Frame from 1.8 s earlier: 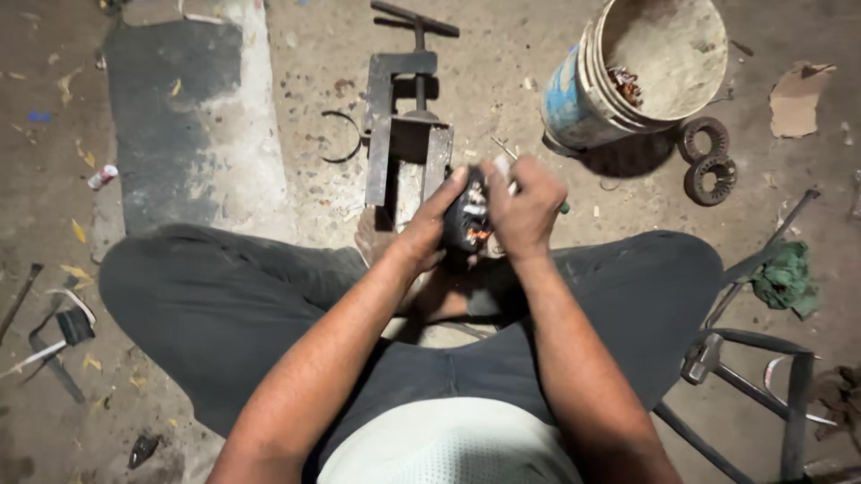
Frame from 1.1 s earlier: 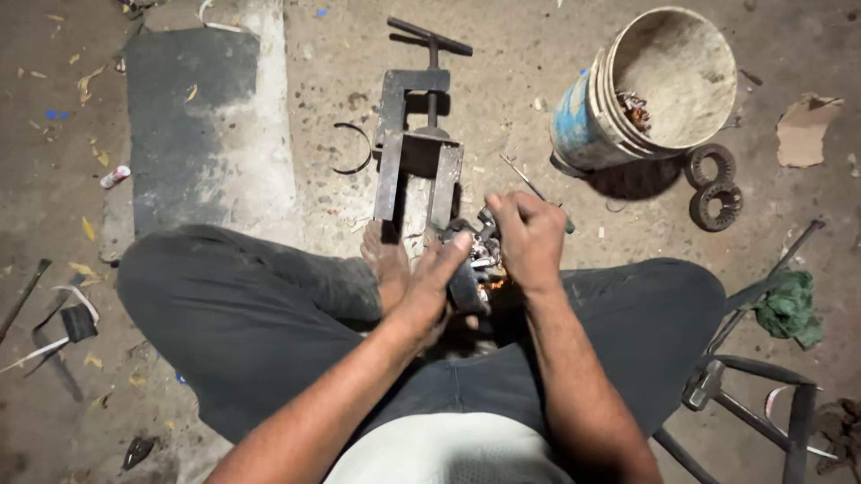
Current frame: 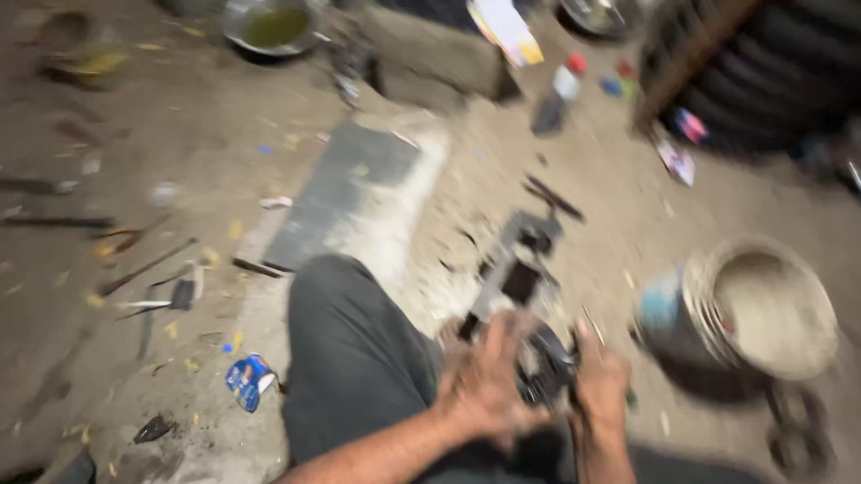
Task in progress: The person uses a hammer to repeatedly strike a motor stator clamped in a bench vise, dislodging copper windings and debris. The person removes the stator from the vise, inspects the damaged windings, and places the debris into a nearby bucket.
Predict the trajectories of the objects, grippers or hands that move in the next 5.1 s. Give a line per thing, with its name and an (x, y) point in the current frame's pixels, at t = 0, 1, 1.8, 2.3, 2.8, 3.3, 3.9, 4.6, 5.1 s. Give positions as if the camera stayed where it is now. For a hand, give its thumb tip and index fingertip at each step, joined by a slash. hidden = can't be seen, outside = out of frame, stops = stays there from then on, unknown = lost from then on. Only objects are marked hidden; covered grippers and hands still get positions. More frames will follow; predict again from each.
round slotted motor stator: (542, 366) (466, 299) (477, 306) (480, 333) (472, 329) (469, 249) (470, 273) (487, 285) (487, 285)
thin metal punch: hidden hidden hidden hidden hidden hidden hidden (573, 322) (486, 252)
clump of copper winding with white insulation: hidden (536, 308) (527, 348) (539, 372) (535, 365) hidden hidden hidden hidden
left hand: (547, 414)/(524, 322) (482, 296)/(466, 302) (493, 305)/(475, 309) (500, 331)/(476, 329) (490, 321)/(469, 326) (486, 276)/(482, 260) (500, 293)/(488, 277) (519, 307)/(550, 281) (491, 258)/(497, 248)
right hand: (581, 324)/(570, 351) (514, 308)/(507, 319) (499, 338)/(503, 347) (518, 365)/(507, 374) (521, 361)/(503, 369) (572, 346)/(564, 350) (565, 342)/(559, 353) (577, 324)/(578, 325) (535, 339)/(542, 352)

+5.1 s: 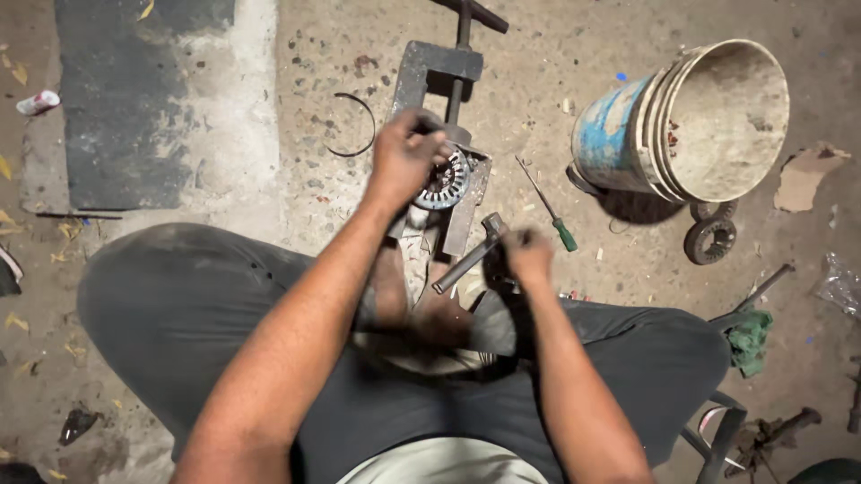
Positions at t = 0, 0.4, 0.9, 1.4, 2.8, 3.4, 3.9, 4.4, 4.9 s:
round slotted motor stator: (439, 179) (446, 182) (442, 178) (425, 168) (438, 178) (439, 175) (448, 174) (443, 165) (423, 117)
small steel hammer: (472, 254) (482, 253) (495, 249) (559, 196) (499, 257) (497, 144) (522, 260) (499, 269) (499, 269)
thin metal punch: (433, 138) (446, 144) (456, 148) (457, 152) (441, 127) (444, 114) (447, 103) hidden hidden
left hand: (442, 148)/(448, 130) (458, 152)/(461, 135) (465, 160)/(458, 151) (461, 164)/(461, 147) (450, 137)/(438, 130) (453, 140)/(457, 118) (454, 118)/(450, 108) (445, 190)/(441, 181) (434, 129)/(421, 147)
right hand: (502, 225)/(509, 235) (469, 257)/(472, 264) (477, 262)/(478, 269) (545, 221)/(532, 234) (485, 264)/(477, 281) (483, 173)/(497, 186) (506, 277)/(504, 291) (453, 280)/(459, 276) (438, 205)/(437, 172)

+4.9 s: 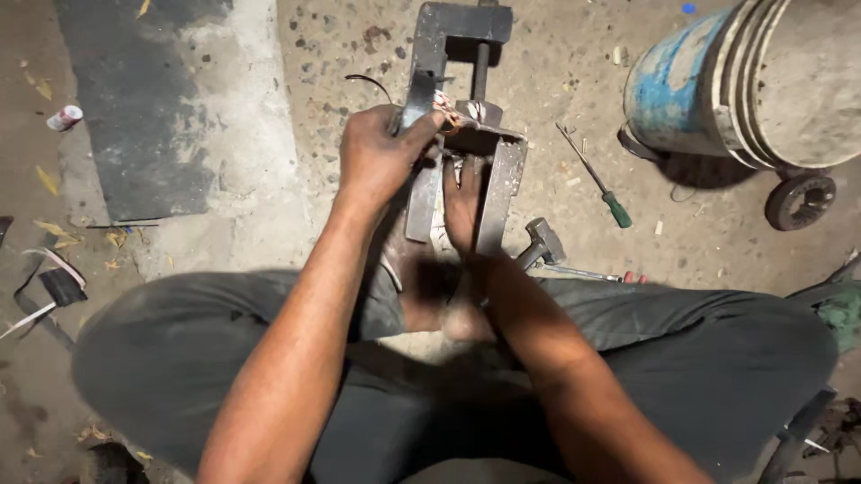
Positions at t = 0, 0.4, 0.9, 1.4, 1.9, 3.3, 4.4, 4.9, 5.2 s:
round slotted motor stator: (422, 108) (419, 86) (486, 126) (458, 151) (466, 166) (465, 189) (451, 136) (444, 111) (451, 120)
small steel hammer: (533, 251) (533, 251) (533, 251) (533, 251) (533, 251) (543, 240) (519, 269) stops
bunch of copper winding scraps: (457, 171) (450, 210) (834, 106) hidden hidden hidden hidden hidden hidden
left hand: (438, 118)/(425, 139) (432, 88)/(414, 122) (480, 167)/(463, 146) (448, 194)/(451, 173) (475, 195)/(471, 174) (496, 172)/(492, 155) (472, 144)/(447, 140) (411, 74)/(430, 113) (424, 80)/(442, 115)
right hand: (456, 191)/(451, 154) (454, 218)/(450, 208) (851, 147)/outside (686, 207)/(696, 195) (609, 216)/(621, 207) (531, 221)/(530, 231) (463, 264)/(465, 243) (450, 200)/(450, 182) (463, 220)/(464, 217)

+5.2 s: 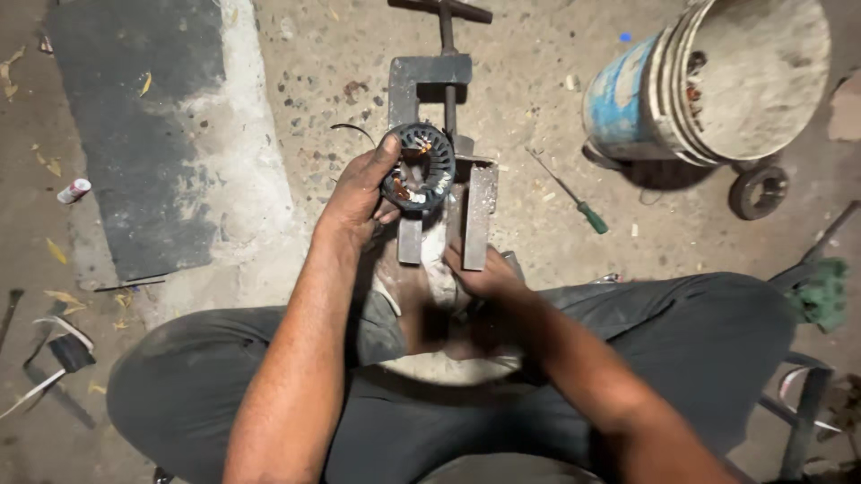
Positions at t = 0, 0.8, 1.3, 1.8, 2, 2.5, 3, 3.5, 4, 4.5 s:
round slotted motor stator: (417, 167) (463, 180) (448, 176) (456, 188) (447, 187) (433, 187) (443, 189) (443, 209) stops
small steel hammer: (510, 266) (510, 266) (510, 266) (510, 266) (510, 266) (510, 266) (486, 292) (502, 282) (560, 274) (574, 246)
left hand: (390, 135)/(412, 162) (475, 215)/(453, 185) (462, 200)/(452, 173) (435, 202)/(446, 178) (436, 202)/(441, 183) (465, 211)/(444, 202) (458, 231)/(441, 217) (429, 176)/(407, 155) (443, 186)/(424, 171) (448, 188)/(429, 170)
right hand: (451, 252)/(453, 248) (596, 205)/(603, 192) (589, 200)/(577, 205) (636, 201)/(638, 197) (585, 212)/(592, 208) (563, 213)/(572, 208) (507, 256)/(524, 262) (494, 276)/(499, 280) (535, 270)/(537, 261) (549, 241)/(544, 235)

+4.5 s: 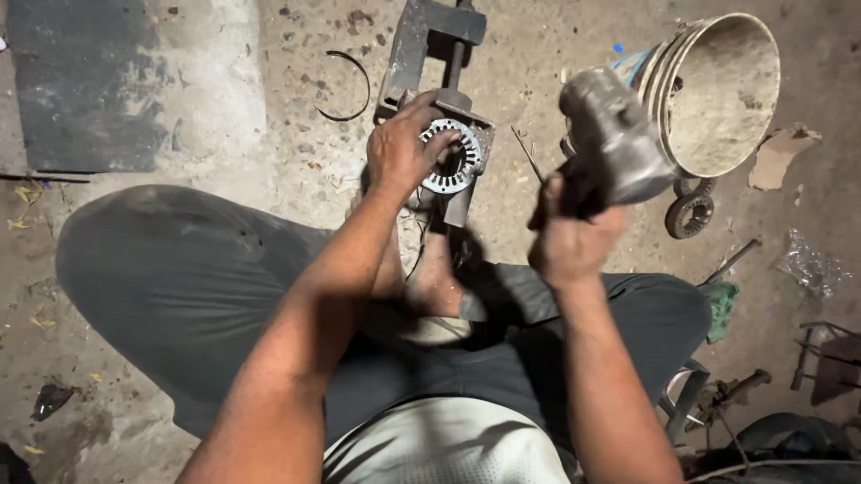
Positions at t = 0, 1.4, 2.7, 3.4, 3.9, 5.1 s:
small steel hammer: (601, 168) (561, 255) (617, 203) (584, 258) (692, 234) (527, 269)
thin metal punch: hidden (470, 112) (482, 135) (480, 135) (493, 148) hidden
left hand: (456, 136)/(440, 116) (478, 125)/(476, 116) (478, 142)/(490, 121) (483, 150)/(478, 142) (489, 162)/(486, 148) (450, 163)/(442, 159)
right hand: (557, 186)/(550, 183) (505, 236)/(504, 253) (508, 183)/(521, 193) (516, 241)/(515, 255) (536, 210)/(540, 213) (487, 237)/(481, 241)

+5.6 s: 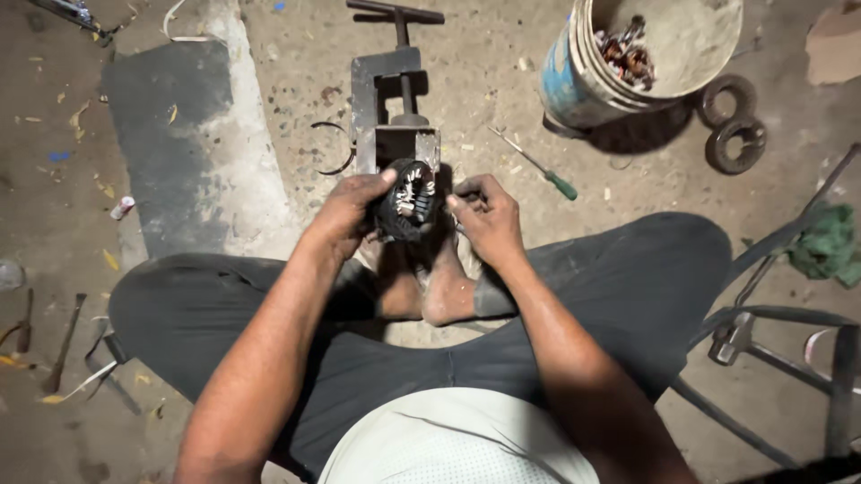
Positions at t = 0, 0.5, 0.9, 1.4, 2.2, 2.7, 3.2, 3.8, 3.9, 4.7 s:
round slotted motor stator: (406, 199) (379, 166) (380, 165) (383, 167) (388, 158) (386, 165) (398, 161) stops
small steel hammer: (470, 212) (486, 213) (489, 189) (488, 201) (495, 202) (440, 170) (473, 214) (473, 210) (472, 211) (455, 182)
thin metal punch: hidden hidden hidden hidden hidden hidden (402, 138) (389, 150) (391, 153) hidden
left hand: (391, 174)/(403, 188) (390, 199)/(381, 189) (380, 189)/(384, 185) (388, 199)/(391, 184) (366, 128)/(366, 133) (375, 145)/(362, 130) (411, 147)/(407, 133) (401, 151)/(399, 146) (404, 161)/(397, 152) (387, 168)/(394, 154)
right hand: (451, 203)/(460, 193) (483, 180)/(486, 183) (488, 177)/(491, 181) (488, 203)/(493, 194) (486, 206)/(510, 207) (427, 171)/(439, 188) (468, 208)/(466, 236) (464, 208)/(466, 231) (463, 209)/(464, 230) (442, 184)/(456, 201)

